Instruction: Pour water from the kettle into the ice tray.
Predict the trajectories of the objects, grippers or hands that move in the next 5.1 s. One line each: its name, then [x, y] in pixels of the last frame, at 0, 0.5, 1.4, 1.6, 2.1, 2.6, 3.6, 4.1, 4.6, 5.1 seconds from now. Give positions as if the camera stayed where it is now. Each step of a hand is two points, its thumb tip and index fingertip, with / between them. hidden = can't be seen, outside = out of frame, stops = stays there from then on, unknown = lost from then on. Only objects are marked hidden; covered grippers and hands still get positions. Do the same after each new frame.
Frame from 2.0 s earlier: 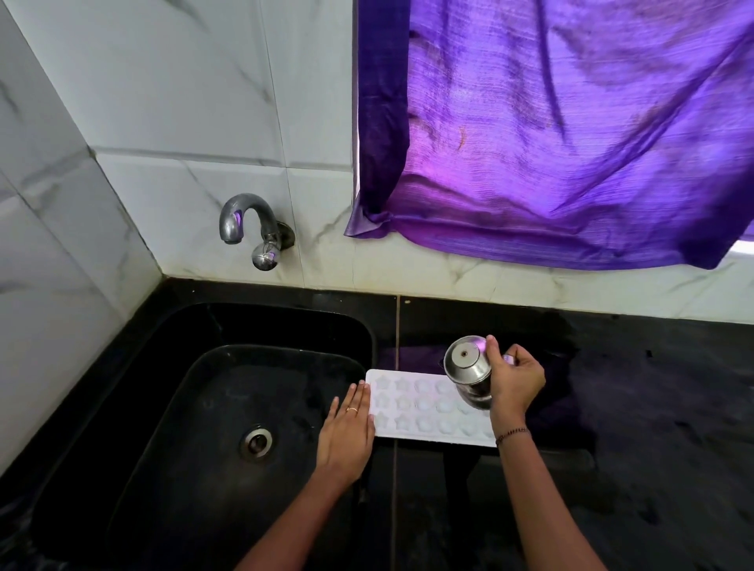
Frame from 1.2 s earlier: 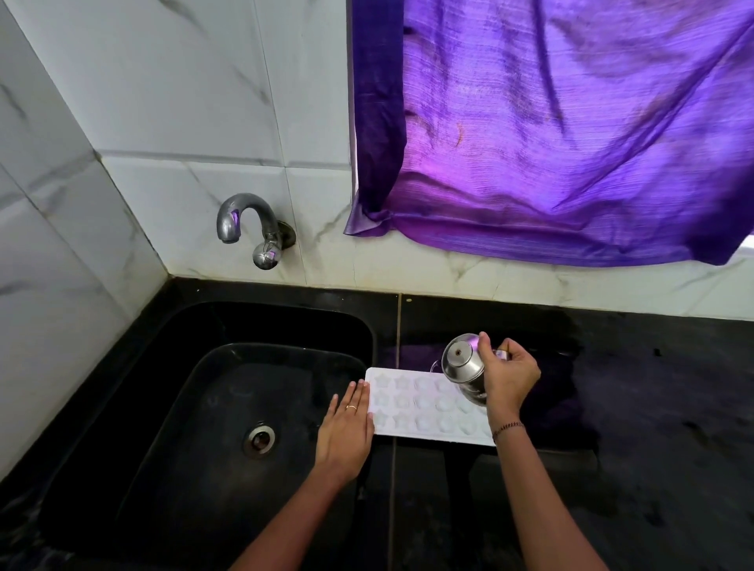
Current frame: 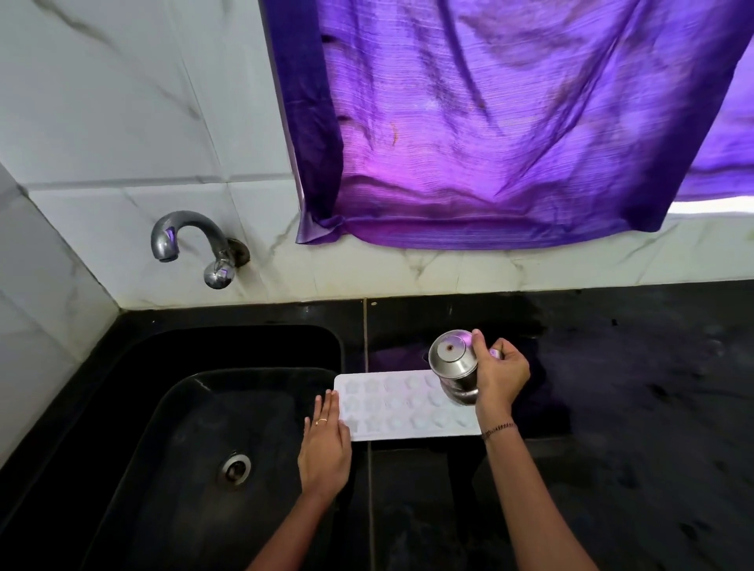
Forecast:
small steel kettle: [456, 363] [461, 365] [453, 362] [455, 364] [464, 366] [470, 366] [476, 366] [487, 370] stops
left hand: [338, 416]/[330, 389] [339, 417]/[330, 389] [359, 424]/[330, 388] [373, 432]/[331, 389] stops
right hand: [478, 334]/[488, 361] [480, 333]/[490, 361] [467, 329]/[479, 357] [471, 331]/[481, 360] [485, 333]/[494, 362] [489, 336]/[499, 364] [497, 336]/[504, 363] [508, 341]/[514, 369] [505, 343]/[509, 369] [511, 345]/[513, 371]

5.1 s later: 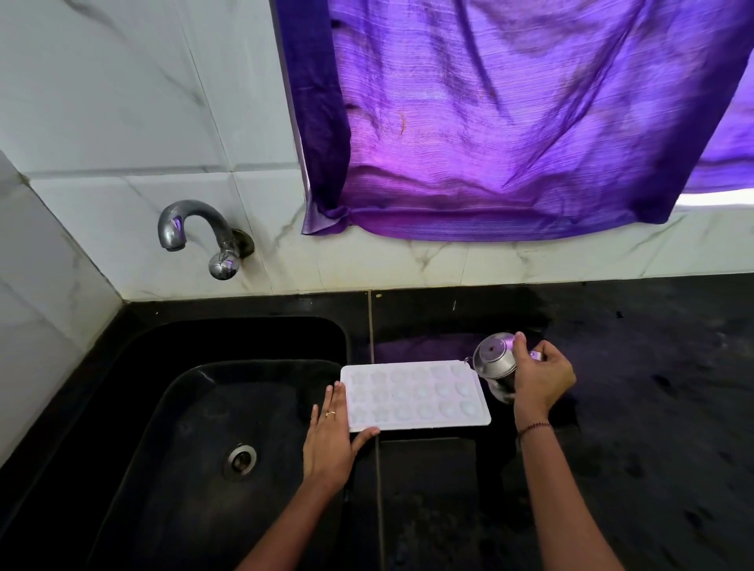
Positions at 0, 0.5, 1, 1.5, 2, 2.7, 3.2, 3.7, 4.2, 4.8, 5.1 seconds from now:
small steel kettle: [498, 364] [506, 375] [509, 376] [506, 373] [501, 376] [498, 372] [491, 371] [490, 370] [480, 374] [466, 371] [464, 371]
right hand: [520, 336]/[522, 363] [529, 346]/[540, 376] [530, 348]/[539, 380] [531, 345]/[540, 379] [531, 350]/[537, 383] [525, 344]/[530, 376] [513, 342]/[518, 373] [512, 343]/[519, 375] [508, 345]/[514, 375] [482, 339]/[493, 372] [479, 339]/[489, 371]

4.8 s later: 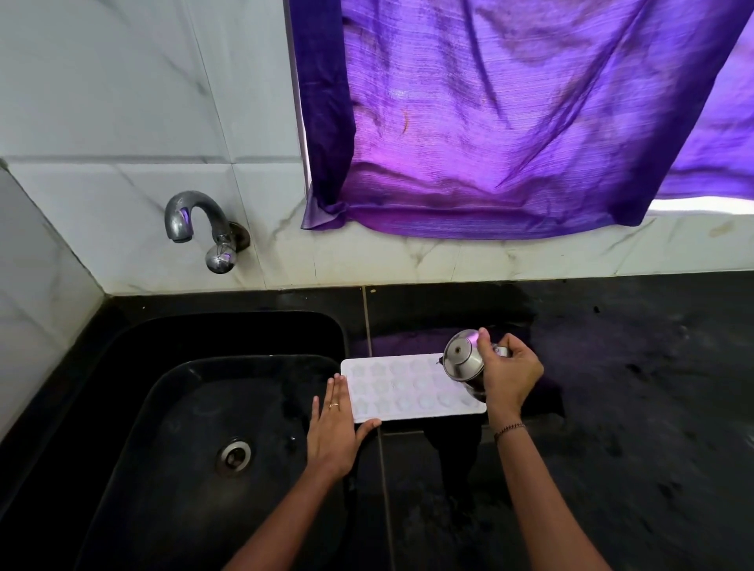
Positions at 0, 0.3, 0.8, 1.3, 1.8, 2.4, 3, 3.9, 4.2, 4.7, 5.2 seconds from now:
small steel kettle: [468, 361] [466, 361] [461, 363] [442, 361] [441, 360] [430, 362] [420, 358] [414, 356] [403, 351] [403, 349] [408, 364]
right hand: [483, 331]/[493, 361] [479, 331]/[489, 360] [482, 332]/[489, 362] [454, 332]/[469, 361] [451, 330]/[467, 360] [445, 329]/[459, 360] [429, 326]/[444, 357] [427, 321]/[443, 352] [411, 318]/[431, 349] [411, 318]/[427, 346] [422, 332]/[440, 363]

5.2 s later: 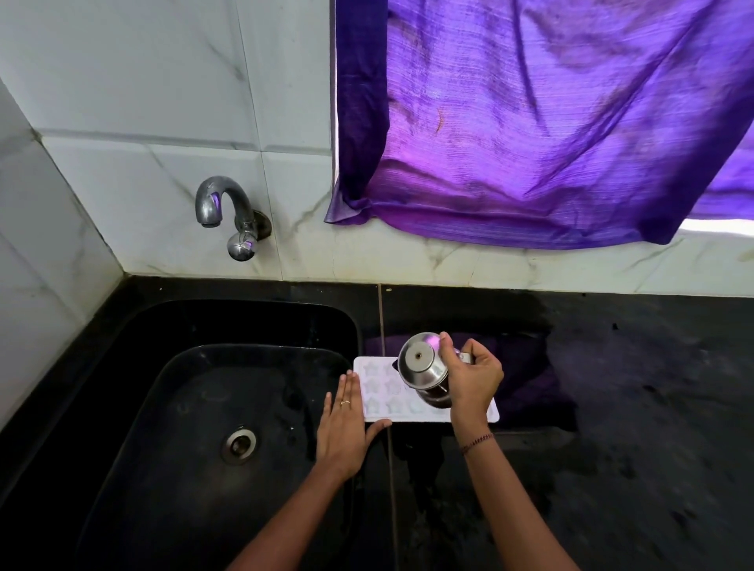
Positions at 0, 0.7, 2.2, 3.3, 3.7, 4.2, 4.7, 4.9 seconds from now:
small steel kettle: [426, 367] [418, 384] [435, 386] [452, 388] [452, 390] [464, 389] [475, 392] [477, 393]
right hand: [443, 336]/[460, 369] [426, 357]/[447, 385] [444, 359]/[462, 389] [465, 360]/[479, 391] [464, 364]/[479, 394] [484, 361]/[499, 394] [493, 365]/[509, 398] [491, 367]/[505, 400]

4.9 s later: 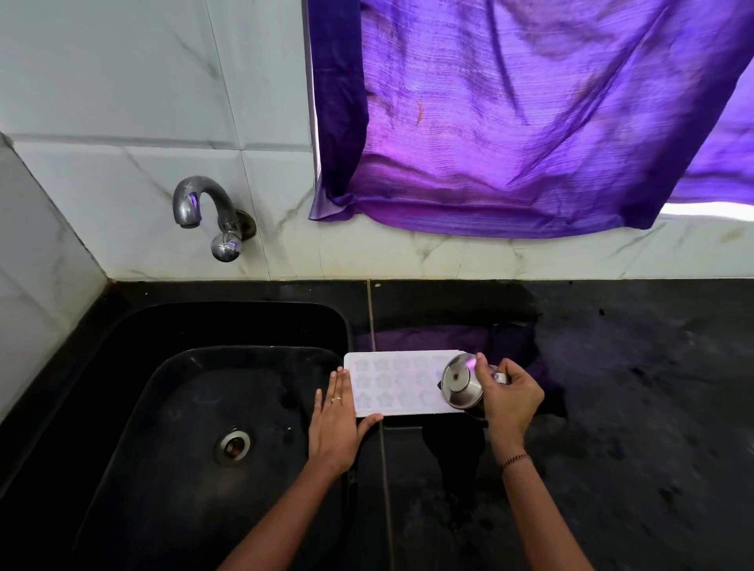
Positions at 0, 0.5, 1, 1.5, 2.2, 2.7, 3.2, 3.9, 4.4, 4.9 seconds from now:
small steel kettle: [465, 383] [468, 383] [477, 382] [491, 387] [488, 385] [491, 385] [510, 390] [512, 388] stops
right hand: [478, 356]/[493, 388] [479, 356]/[494, 389] [493, 355]/[508, 389] [510, 361]/[524, 396] [501, 359]/[515, 391] [508, 359]/[521, 394] [535, 365]/[545, 398] [526, 365]/[537, 397] [522, 363]/[535, 393] [537, 360]/[550, 395]

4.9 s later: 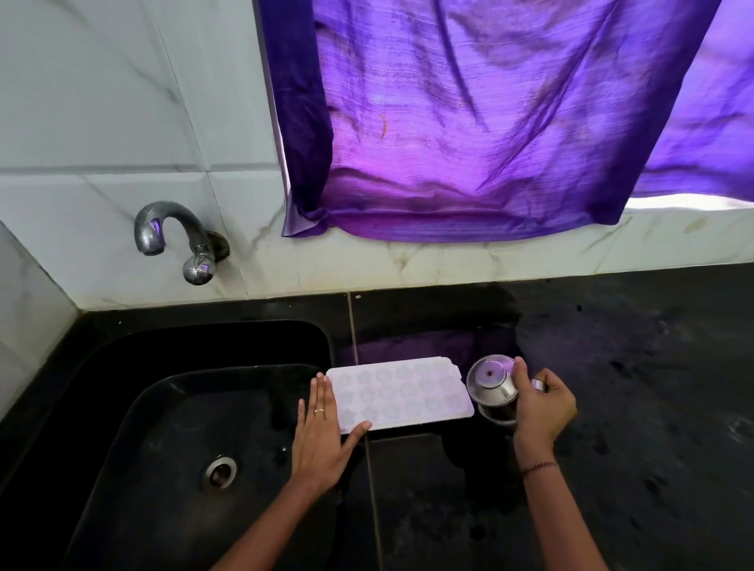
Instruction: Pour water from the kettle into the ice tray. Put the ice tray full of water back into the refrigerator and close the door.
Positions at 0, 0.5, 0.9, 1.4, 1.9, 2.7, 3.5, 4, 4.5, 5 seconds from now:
small steel kettle: [495, 387] [411, 379] [385, 339] [382, 323] stops
white ice tray: [398, 393] [398, 393] [398, 393] [398, 393] [398, 393] [400, 390] [386, 433] [369, 484] outside outside
left hand: [366, 419]/[322, 375] [390, 358]/[399, 355] [362, 322]/[370, 318] [369, 305]/[368, 296] [350, 306]/[344, 297] [316, 403]/[329, 393] [297, 444]/[308, 433] [261, 528]/[273, 513] outside outside
right hand: [515, 361]/[530, 395] [431, 345]/[445, 373] [399, 310]/[393, 306] [395, 302]/[390, 298] [412, 303]/[413, 299] [467, 382]/[459, 382] [458, 428]/[454, 420] [446, 433]/[431, 434] [388, 507]/[372, 512] outside

